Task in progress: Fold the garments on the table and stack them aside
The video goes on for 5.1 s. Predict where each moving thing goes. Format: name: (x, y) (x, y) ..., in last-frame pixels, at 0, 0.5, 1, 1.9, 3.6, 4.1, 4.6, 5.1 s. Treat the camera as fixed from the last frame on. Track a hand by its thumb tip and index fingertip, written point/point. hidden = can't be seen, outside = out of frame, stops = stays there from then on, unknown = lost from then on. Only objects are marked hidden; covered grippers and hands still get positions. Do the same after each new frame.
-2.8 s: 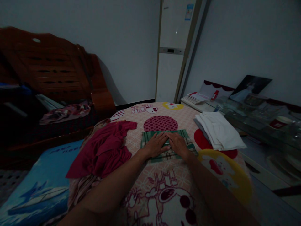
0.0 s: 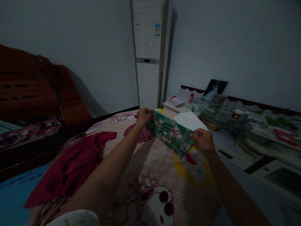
green plaid garment: (171, 132) (194, 120) (195, 123) (191, 127) stops
magenta T-shirt: (74, 166) (74, 166) (74, 166) (83, 165) (116, 152) (117, 152) (121, 154) (136, 147)
pale pink garment: (47, 212) (47, 212) (47, 212) (47, 212) (72, 163) (74, 153) (76, 166) (76, 166)
left hand: (152, 115)/(152, 114) (181, 102)/(182, 97) unknown
right hand: (189, 133)/(192, 135) (207, 125)/(209, 128) (206, 127)/(207, 124) (158, 140)/(159, 143) (141, 153)/(139, 149) (141, 153)/(138, 149) (138, 158)/(137, 145) (157, 136)/(156, 137)

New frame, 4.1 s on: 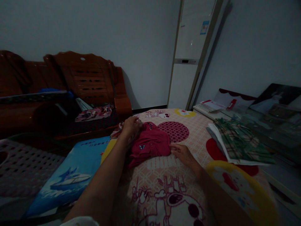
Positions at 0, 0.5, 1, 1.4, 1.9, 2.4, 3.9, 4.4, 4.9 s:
magenta T-shirt: (150, 143) (153, 146) (168, 145) (177, 148) (177, 147) (177, 147) (182, 145) (186, 147) (173, 147)
pale pink garment: (123, 135) (129, 144) stops
left hand: (140, 122)/(139, 120) (158, 131)/(154, 134) (164, 130)/(162, 128) (174, 145)/(175, 144) (182, 152)/(185, 146) (185, 152)/(183, 147) (187, 161)/(189, 138) (174, 139)/(176, 139) unknown
right hand: (172, 152)/(168, 146) (168, 155)/(167, 142) (190, 139)/(188, 140) (194, 139)/(193, 141) (193, 138)/(193, 140) (190, 138)/(190, 139) (192, 138)/(189, 138) unknown

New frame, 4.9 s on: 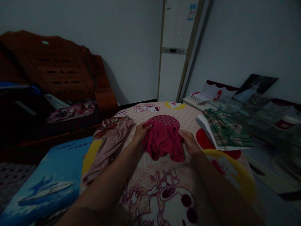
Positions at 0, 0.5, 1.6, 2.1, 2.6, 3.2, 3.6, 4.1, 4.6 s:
magenta T-shirt: (163, 141) (161, 143) (160, 143) (160, 134) (163, 135) (171, 136) (171, 146) (175, 165) (172, 152)
right hand: (179, 131)/(175, 132) (171, 142)/(168, 132) (172, 158)/(166, 139) (182, 131)/(179, 128) (189, 127)/(187, 123) (195, 130)/(200, 125) (187, 130)/(191, 123) (182, 136)/(188, 123) unknown

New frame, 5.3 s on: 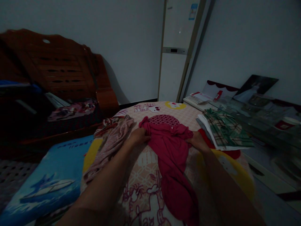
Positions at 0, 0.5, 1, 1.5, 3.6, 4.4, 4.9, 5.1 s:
magenta T-shirt: (172, 156) (166, 146) (171, 150) (163, 121) (176, 136) stops
left hand: (151, 137)/(145, 137) (136, 117)/(136, 119) (142, 129)/(140, 132) (137, 120)/(136, 115) (156, 156)/(151, 156) (142, 125)/(142, 120) (137, 120)/(138, 119) (140, 124)/(141, 121)
right hand: (185, 139)/(186, 139) (192, 129)/(192, 124) (198, 140)/(193, 132) (186, 116)/(188, 113) (221, 138)/(221, 141) (154, 158)/(154, 158) stops

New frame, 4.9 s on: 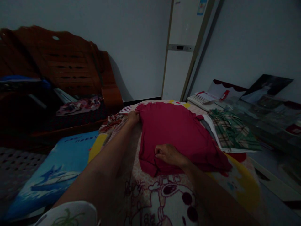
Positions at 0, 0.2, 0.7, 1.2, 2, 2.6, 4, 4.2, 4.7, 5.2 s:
magenta T-shirt: (178, 137) (178, 136) (175, 134) (175, 136) (173, 134) (172, 140) (174, 143) stops
left hand: (141, 118)/(141, 117) (143, 121)/(145, 118) (164, 170)/(164, 165) (149, 161)/(155, 159) (148, 156)/(151, 148) (137, 167)/(140, 160) (119, 169)/(130, 161) (121, 169)/(133, 159) (129, 169)/(134, 168) (138, 180)/(140, 179)
right hand: (157, 156)/(157, 156) (158, 156)/(157, 156) (175, 158)/(175, 159) (169, 174)/(167, 171) (196, 159)/(193, 155) (212, 167)/(205, 167) unknown

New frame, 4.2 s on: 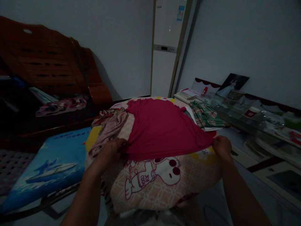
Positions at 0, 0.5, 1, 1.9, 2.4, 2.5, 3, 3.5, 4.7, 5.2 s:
left hand: (118, 153)/(127, 145) (125, 151)/(129, 150) (133, 156)/(135, 157) (132, 146)/(129, 150) (131, 145)/(131, 148) (129, 144)/(130, 150) (132, 147)/(130, 151) (131, 144)/(127, 150) (129, 142)/(124, 147) (133, 115)/(132, 112)
right hand: (215, 140)/(214, 140) (200, 144)/(195, 142) (213, 138)/(210, 138) (173, 146)/(171, 146) (174, 150)/(172, 153) (174, 149)/(172, 152) (176, 151)/(174, 152) (178, 152)/(176, 156) (163, 148)/(165, 150) (143, 157)/(141, 157)

